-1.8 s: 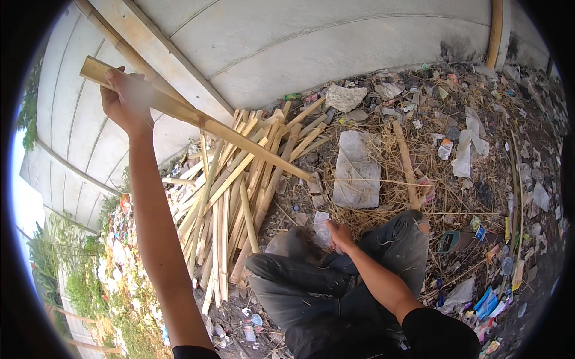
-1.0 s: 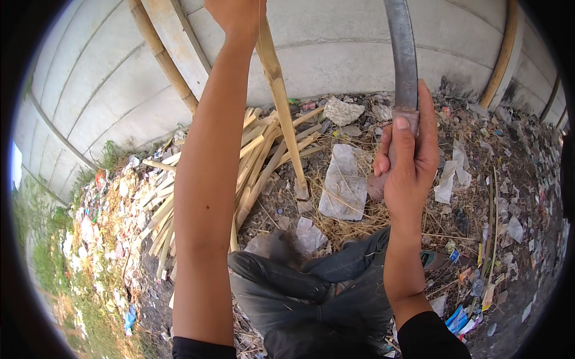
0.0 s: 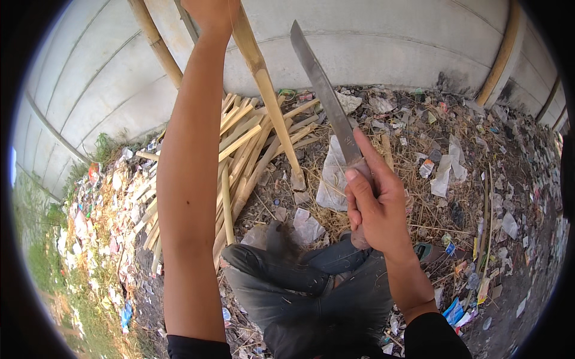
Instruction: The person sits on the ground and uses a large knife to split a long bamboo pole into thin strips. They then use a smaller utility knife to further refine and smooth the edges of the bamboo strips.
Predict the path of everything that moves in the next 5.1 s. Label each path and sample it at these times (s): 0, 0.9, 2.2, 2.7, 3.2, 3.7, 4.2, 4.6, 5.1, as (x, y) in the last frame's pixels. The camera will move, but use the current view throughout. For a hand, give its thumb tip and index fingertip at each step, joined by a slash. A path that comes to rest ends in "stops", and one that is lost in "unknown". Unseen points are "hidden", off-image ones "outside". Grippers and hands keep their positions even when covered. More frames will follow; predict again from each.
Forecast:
long split bamboo strip: (261, 77) (260, 76) (238, 81) (237, 83) (224, 87) (223, 86) (231, 85) (233, 86) (224, 86)
large knife with wooden handle: (340, 126) (332, 122) (309, 204) (311, 180) (317, 167) (334, 149) (330, 161) (311, 182) (327, 182)
left hand: outside outside outside outside (145, 1)/(173, 10) (144, 1)/(172, 10) outside/(184, 1) outside/(184, 4) (142, 1)/(172, 11)
right hand: (350, 177)/(355, 137) (326, 196)/(343, 159) (305, 224)/(311, 206) (305, 209)/(313, 192) (308, 213)/(317, 195) (324, 193)/(334, 175) (330, 192)/(334, 176) (318, 199)/(318, 188) (332, 202)/(332, 192)

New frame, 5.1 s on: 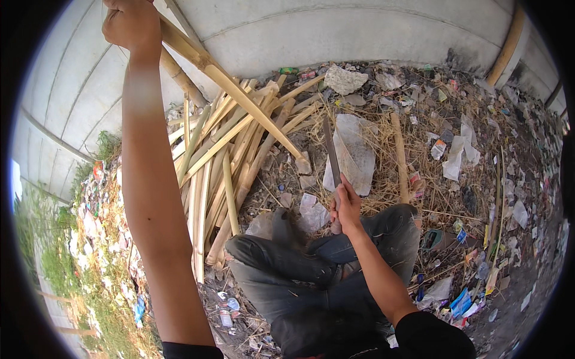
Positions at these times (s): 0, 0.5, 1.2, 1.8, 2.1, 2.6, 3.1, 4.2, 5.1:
long split bamboo strip: (212, 70) (210, 69) (225, 65) (212, 70) (206, 75) (202, 75) (190, 84) (173, 87) (207, 58)
large knife with wooden handle: (334, 166) (319, 155) (339, 132) (318, 200) (305, 195) (311, 192) (392, 176) (316, 144) outside
left hand: outside/(146, 0) outside outside outside/(144, 5) (103, 4)/(136, 8) (100, 7)/(135, 13) (102, 26)/(120, 29) unknown
right hand: (340, 188)/(340, 176) (327, 181)/(326, 167) (337, 187)/(342, 166) (317, 206)/(319, 193) (305, 211)/(307, 198) (312, 215)/(315, 202) (391, 207)/(396, 191) (318, 211)/(331, 167) (209, 87)/(266, 38)

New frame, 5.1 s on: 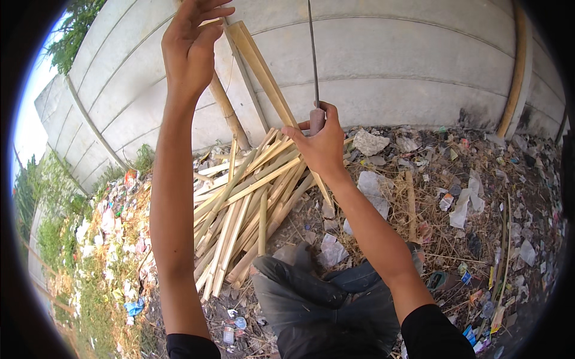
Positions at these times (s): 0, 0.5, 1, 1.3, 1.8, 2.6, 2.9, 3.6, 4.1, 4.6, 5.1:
long split bamboo strip: (284, 112) (283, 114) (286, 110) (275, 116) (286, 112) (303, 119) (288, 126) (302, 112) (297, 115) (308, 113) (312, 111)
large knife with wooden handle: (315, 81) (316, 84) (319, 84) (309, 86) (315, 86) (351, 100) (359, 132) (345, 178) (355, 161) (361, 159) (370, 167)
left hand: (221, 23)/outside (197, 18)/(198, 10) (264, 87)/(248, 86) (254, 96)/(245, 103) (137, 117)/(129, 120) (308, 123)/(301, 110) (246, 26)/(239, 28) outside/(273, 22) (248, 2)/(262, 27) outside/(280, 19) outside/(292, 20)
right hand: (284, 130)/(319, 107) (286, 133)/(319, 110) (289, 131)/(322, 110) (281, 136)/(312, 113) (284, 131)/(316, 109) (325, 132)/(347, 125) (353, 160)/(357, 156) (356, 189)/(353, 170) (375, 178)/(370, 160) (385, 180)/(375, 160) (391, 196)/(383, 175)

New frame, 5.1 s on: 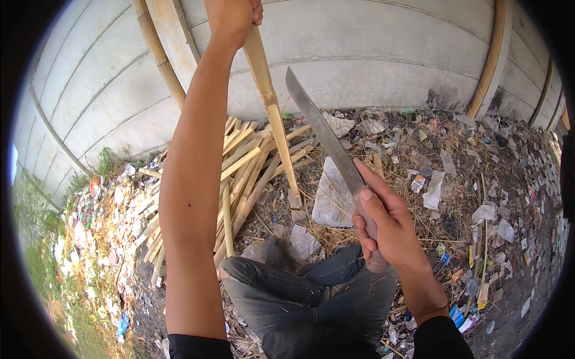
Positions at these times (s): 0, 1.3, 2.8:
long split bamboo strip: (269, 97) (270, 95) (254, 103)
large knife with wooden handle: (340, 159) (434, 134) (330, 153)
left hand: outside outside outside/(218, 2)
right hand: (366, 193)/(354, 167) (424, 179)/(414, 131) (329, 196)/(335, 171)

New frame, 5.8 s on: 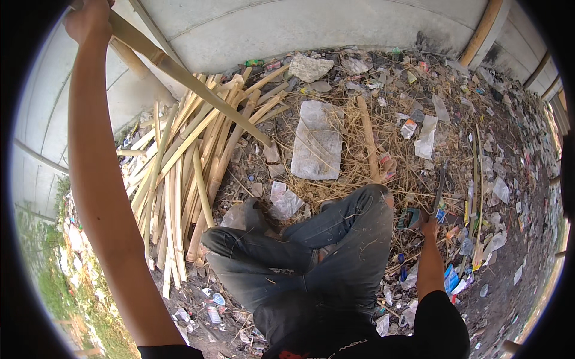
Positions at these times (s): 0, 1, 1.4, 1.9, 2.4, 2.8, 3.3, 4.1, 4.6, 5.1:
long split bamboo strip: hidden (201, 50) (214, 49) (214, 49) (213, 51) (218, 48) (203, 56) (191, 61) (184, 63) (171, 67)
large knife with wooden handle: (438, 199) (390, 152) (366, 56) (292, 77) (274, 105) (289, 82) (267, 118) (443, 26) (304, 143) (428, 171)
right hand: (415, 220)/(430, 215) (388, 170)/(375, 171) (357, 120)/(313, 139) (333, 122)/(298, 157) (282, 140)/(279, 184) (335, 130)/(296, 160) (291, 137)/(282, 175) (484, 39)/(381, 88) (309, 170)/(305, 186) (403, 186)/(398, 194)

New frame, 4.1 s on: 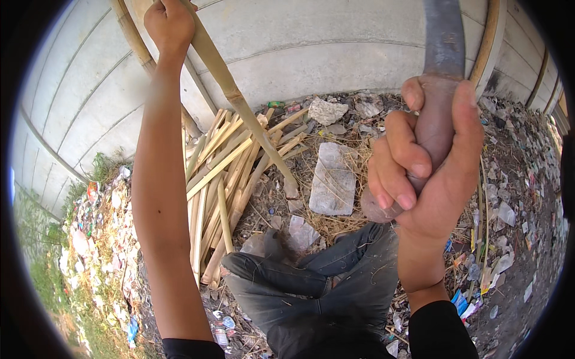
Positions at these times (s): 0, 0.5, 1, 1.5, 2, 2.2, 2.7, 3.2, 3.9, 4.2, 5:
long split bamboo strip: (234, 97) (227, 97) (216, 99) (196, 170) (215, 246) (226, 263) (260, 278) (264, 273) (272, 215) (287, 204) (310, 244)
large knife with wooden handle: (442, 67) (330, 173) (419, 184) (458, 256) (427, 270) (417, 274) (401, 288) stops
small blue utility knife: hidden hidden hidden hidden hidden hidden hidden (451, 262) (309, 241) (295, 262) (402, 141)
left hand: outside/(184, 4) outside/(170, 12) (143, 6)/(153, 22) (118, 137)/(119, 135) (154, 278)/(159, 267) (178, 306)/(181, 294) (261, 320)/(270, 326) (257, 306)/(242, 301) (273, 276)/(276, 281) (281, 268)/(277, 262) (261, 327)/(261, 319)
right hand: (440, 92)/(382, 131) (333, 198)/(328, 212) (414, 213)/(409, 222) (436, 285)/(440, 290) (412, 286)/(417, 285) (415, 287)/(420, 284) (412, 288)/(421, 284) (440, 275)/(442, 269) (313, 247)/(311, 246) (291, 269)/(306, 263) (399, 138)/(405, 153)

